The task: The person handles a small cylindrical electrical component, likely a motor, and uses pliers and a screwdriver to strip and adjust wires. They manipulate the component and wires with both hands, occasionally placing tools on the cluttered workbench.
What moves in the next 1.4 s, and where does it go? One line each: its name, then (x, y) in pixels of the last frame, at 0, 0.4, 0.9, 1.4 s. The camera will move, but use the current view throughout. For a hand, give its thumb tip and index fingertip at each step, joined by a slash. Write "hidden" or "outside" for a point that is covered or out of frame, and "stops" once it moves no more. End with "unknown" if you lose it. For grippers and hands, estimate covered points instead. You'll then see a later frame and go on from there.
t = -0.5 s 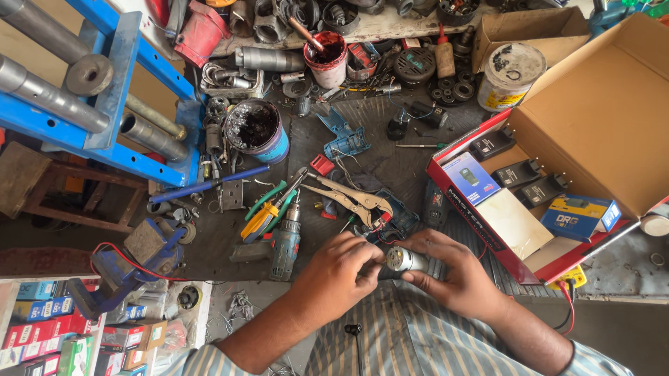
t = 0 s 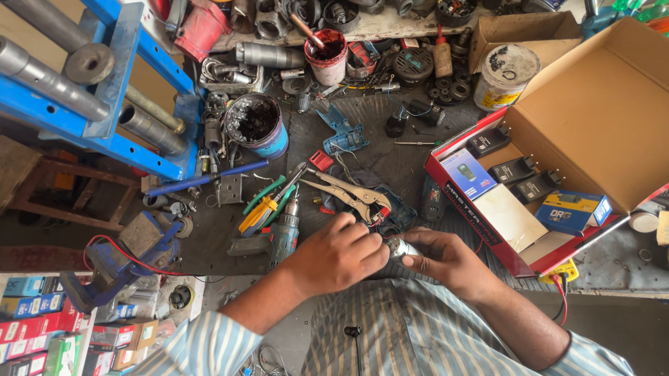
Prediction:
small silver cylindrical motor: (405, 250) (403, 246) (403, 254) (398, 236)
left hand: (377, 260)/(381, 252) (379, 244)/(373, 244) (382, 251)/(378, 241) (384, 235)/(383, 244)
right hand: (404, 262)/(392, 244) (400, 263)/(397, 233) (402, 268)/(400, 241) (413, 242)/(405, 226)

